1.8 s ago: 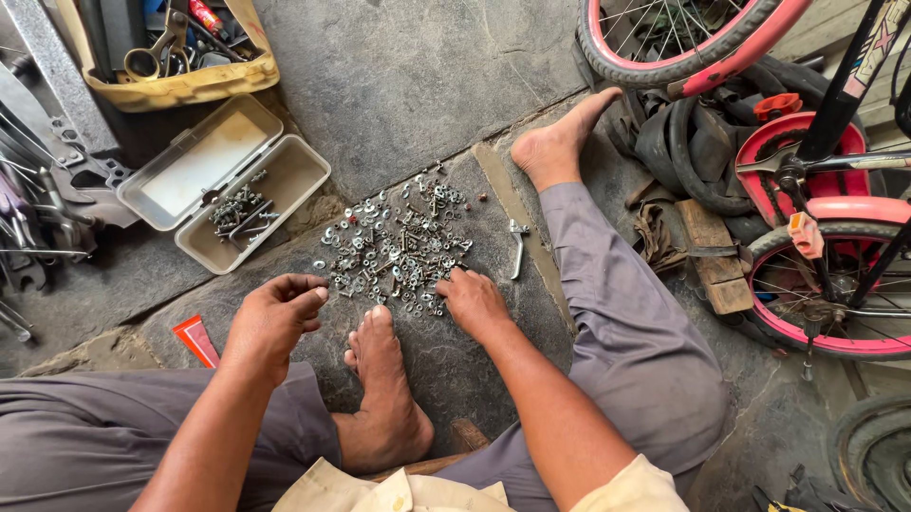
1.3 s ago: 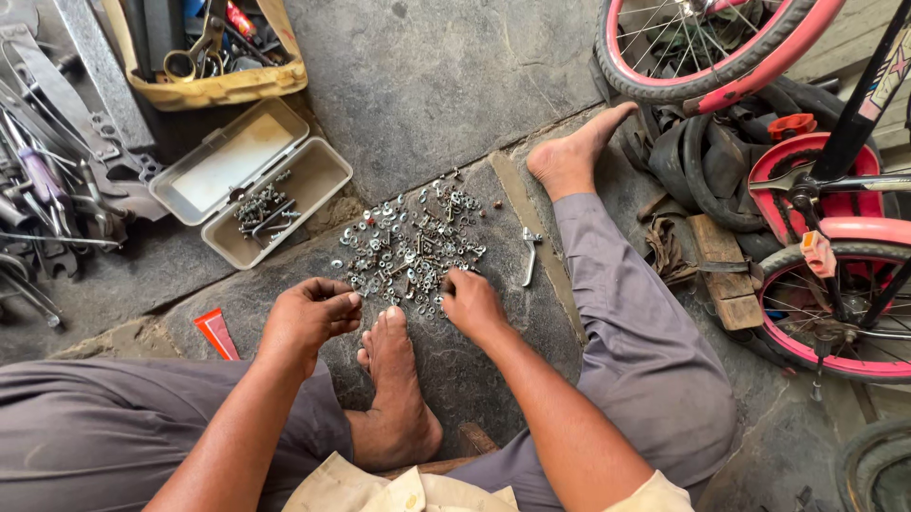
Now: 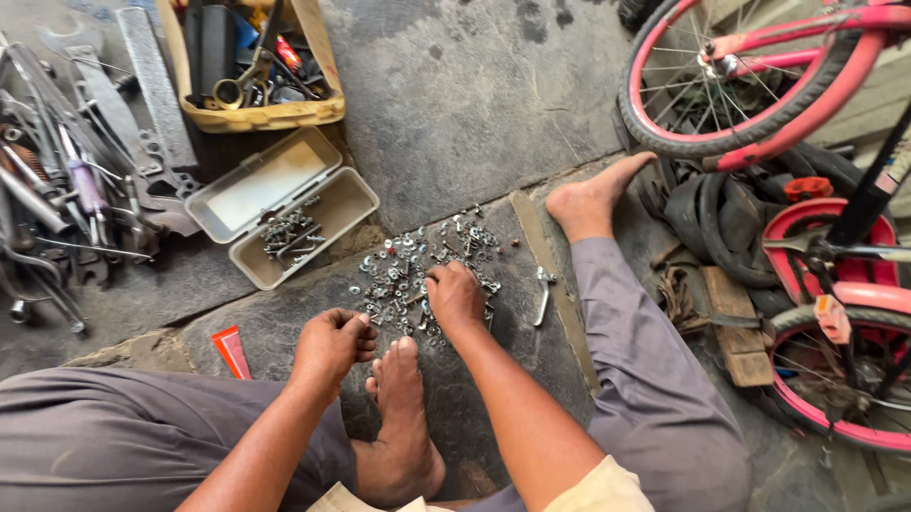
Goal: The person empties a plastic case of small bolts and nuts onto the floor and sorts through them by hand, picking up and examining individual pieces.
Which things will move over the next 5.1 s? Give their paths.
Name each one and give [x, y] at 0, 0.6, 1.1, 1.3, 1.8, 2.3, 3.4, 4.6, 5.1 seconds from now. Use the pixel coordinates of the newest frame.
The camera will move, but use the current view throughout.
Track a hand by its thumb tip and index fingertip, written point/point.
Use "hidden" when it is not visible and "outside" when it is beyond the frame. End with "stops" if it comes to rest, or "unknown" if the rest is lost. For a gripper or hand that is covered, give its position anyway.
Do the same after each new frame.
small silver bolt: [364, 319] [372, 320] [383, 329] [384, 330] [392, 332] [395, 327] [314, 267] [367, 302] [363, 293]
left hand: [365, 316]/[369, 324] [371, 319]/[372, 329] [383, 326]/[379, 332] [384, 328]/[382, 333] [390, 328]/[389, 335] [395, 328]/[393, 334] [316, 271]/[319, 272] [366, 301]/[371, 294] [362, 289]/[365, 298]
right hand: [427, 281]/[431, 275] [394, 321]/[390, 310] [397, 326]/[396, 320] [398, 331]/[394, 322] [402, 329]/[401, 334] [407, 325]/[398, 317] [404, 327]/[396, 315] [446, 323]/[444, 307] [468, 314]/[461, 307]

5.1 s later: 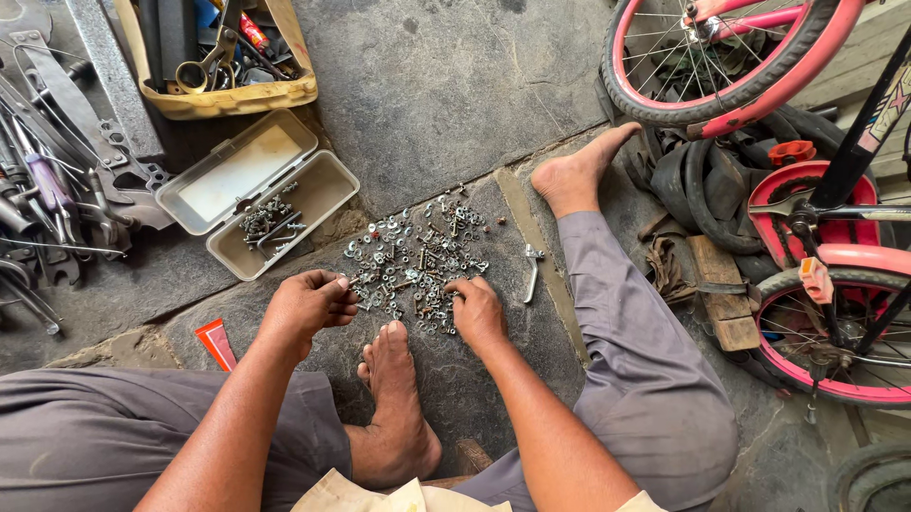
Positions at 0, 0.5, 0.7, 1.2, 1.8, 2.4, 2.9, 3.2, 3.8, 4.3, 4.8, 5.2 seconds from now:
small silver bolt: [344, 283] [351, 290] [349, 288] [349, 292] [342, 280] [333, 277] [316, 271] [313, 270] [336, 278] [350, 290] [335, 262] [380, 308]
left hand: [343, 278]/[347, 287] [348, 286]/[347, 283] [348, 290]/[346, 285] [350, 290]/[350, 292] [339, 280]/[342, 279] [321, 272]/[328, 272] [316, 270]/[318, 267] [310, 270]/[316, 268] [333, 278]/[333, 278] [350, 288]/[349, 284] [332, 264]/[334, 259] [377, 311]/[380, 309]
right hand: [453, 300]/[446, 293] [453, 305]/[444, 297] [447, 313]/[437, 315] [437, 289]/[442, 279] [463, 281]/[456, 275] [415, 292]/[410, 284] [396, 294]/[388, 287] [397, 281]/[385, 269] [390, 284]/[401, 279] [359, 279]/[358, 275] [400, 264]/[382, 252] [402, 290]/[401, 289]

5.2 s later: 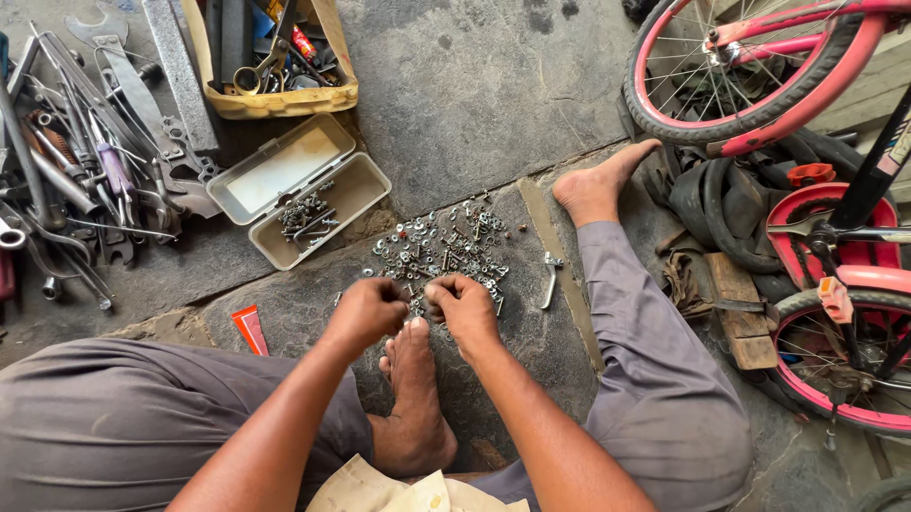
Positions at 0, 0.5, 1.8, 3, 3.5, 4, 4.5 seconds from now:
small silver bolt: [406, 303] [423, 328] [426, 332] [427, 330] [427, 325] [427, 321] [431, 312]
small metal nut: [428, 296] [429, 329] [433, 333] [431, 331] [431, 328] [433, 324] hidden
left hand: [403, 306]/[406, 304] [416, 329]/[418, 330] [421, 332]/[417, 335] [420, 327]/[420, 330] [420, 319]/[421, 325] [422, 310]/[422, 325] [428, 304]/[428, 318]
right hand: [427, 288]/[426, 287] [434, 330]/[427, 323] [433, 334]/[432, 324] [431, 334]/[430, 327] [431, 330]/[432, 323] [433, 328]/[433, 320] [436, 313]/[438, 330]

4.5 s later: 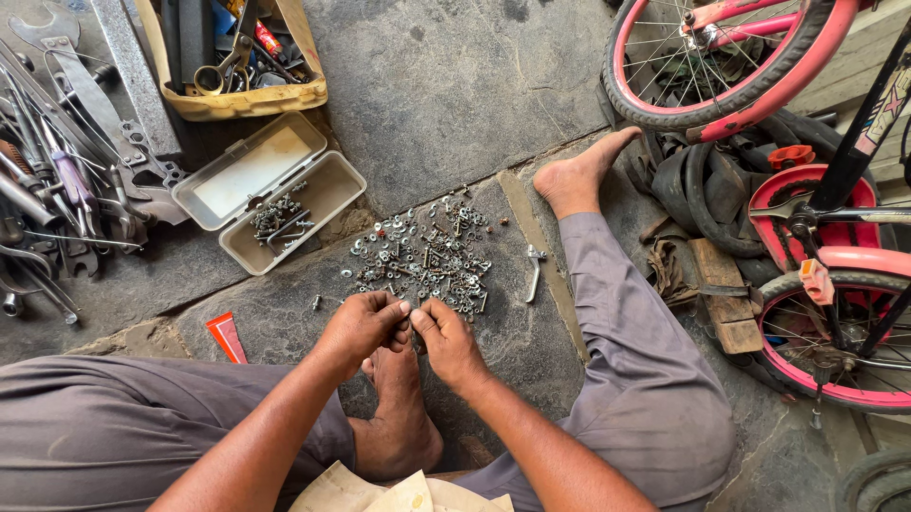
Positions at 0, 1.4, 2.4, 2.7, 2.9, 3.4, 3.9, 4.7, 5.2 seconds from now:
small silver bolt: [410, 311] [408, 312] [412, 323] [413, 327] [409, 323] [401, 301] [395, 303] [396, 296] [402, 299]
left hand: [406, 303]/[407, 318] [400, 311]/[404, 312] [410, 327]/[409, 327] [412, 325]/[406, 336] [408, 317]/[410, 336] [399, 302]/[401, 320] [396, 299]/[396, 316] [393, 294]/[389, 298] [399, 298]/[395, 302]
right hand: [415, 312]/[418, 329] [427, 313]/[422, 303] [417, 312]/[422, 332] [421, 314]/[425, 326] [420, 322]/[423, 322] [487, 288]/[489, 279] [462, 274]/[460, 269] [408, 299]/[405, 294] [413, 292]/[416, 309]

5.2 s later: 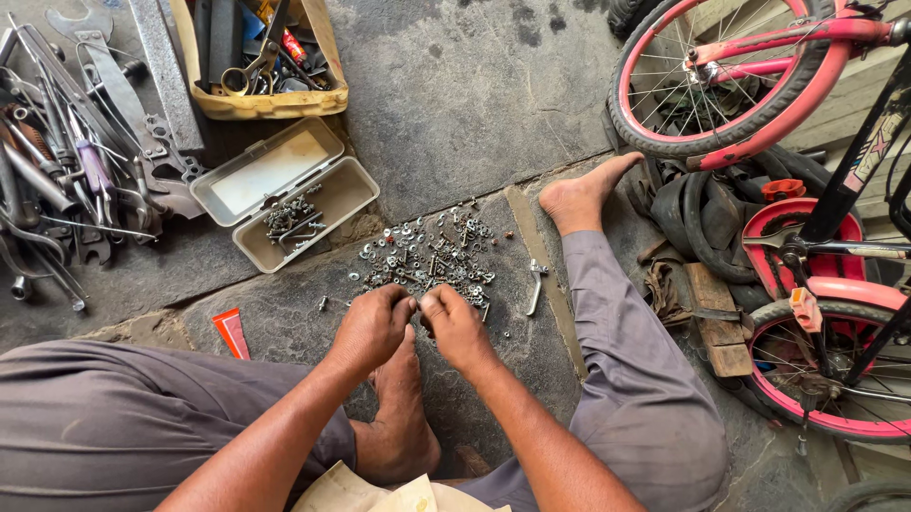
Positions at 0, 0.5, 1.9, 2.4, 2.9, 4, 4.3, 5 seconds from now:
small silver bolt: [416, 303] [424, 332] [434, 341] [431, 326] [431, 335] [426, 356] [429, 343] [443, 328]
small silver nut: hidden hidden hidden hidden hidden hidden [435, 343] [454, 321]
left hand: [413, 302]/[408, 306] [429, 337]/[422, 334] [430, 352]/[423, 353] [427, 325]/[428, 345] [429, 332]/[418, 354] [420, 348]/[411, 347] [419, 340]/[418, 357] [441, 336]/[441, 329]
right hand: [426, 297]/[427, 314] [435, 319]/[440, 330] [438, 336]/[449, 344] [439, 321]/[446, 334] [436, 341]/[443, 336] [431, 362]/[433, 354] [435, 349]/[434, 338] [462, 323]/[459, 312]

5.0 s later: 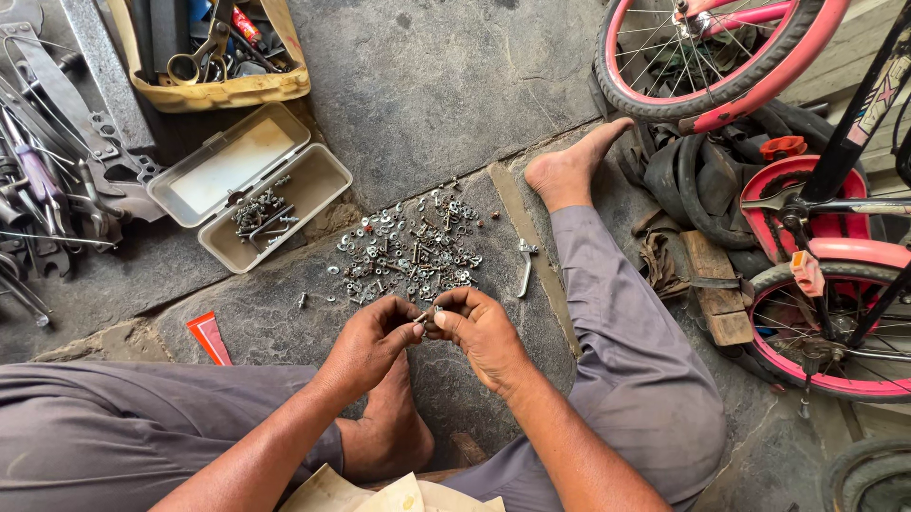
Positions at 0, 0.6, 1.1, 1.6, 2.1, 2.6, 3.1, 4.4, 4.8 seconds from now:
small silver bolt: [421, 321] [418, 318] [418, 314] [401, 317] hidden hidden hidden hidden hidden
small silver nut: [433, 313] [433, 309] [436, 304] [446, 304] [470, 276] [476, 265] [496, 260] [415, 322] [406, 337]
left hand: [420, 330]/[420, 322] [417, 323]/[416, 329] [411, 316]/[423, 327] [399, 316]/[412, 309] [414, 257]/[416, 254] [428, 241]/[419, 242] [432, 236]/[433, 224] [407, 345]/[403, 335] [389, 340]/[387, 331]
right hand: [440, 315]/[438, 304] [440, 312]/[436, 301] [442, 308]/[438, 296] [447, 306]/[446, 297] [469, 283]/[473, 275] [476, 268]/[480, 262] [494, 266]/[497, 260] [422, 319]/[411, 314] [411, 309]/[390, 302]

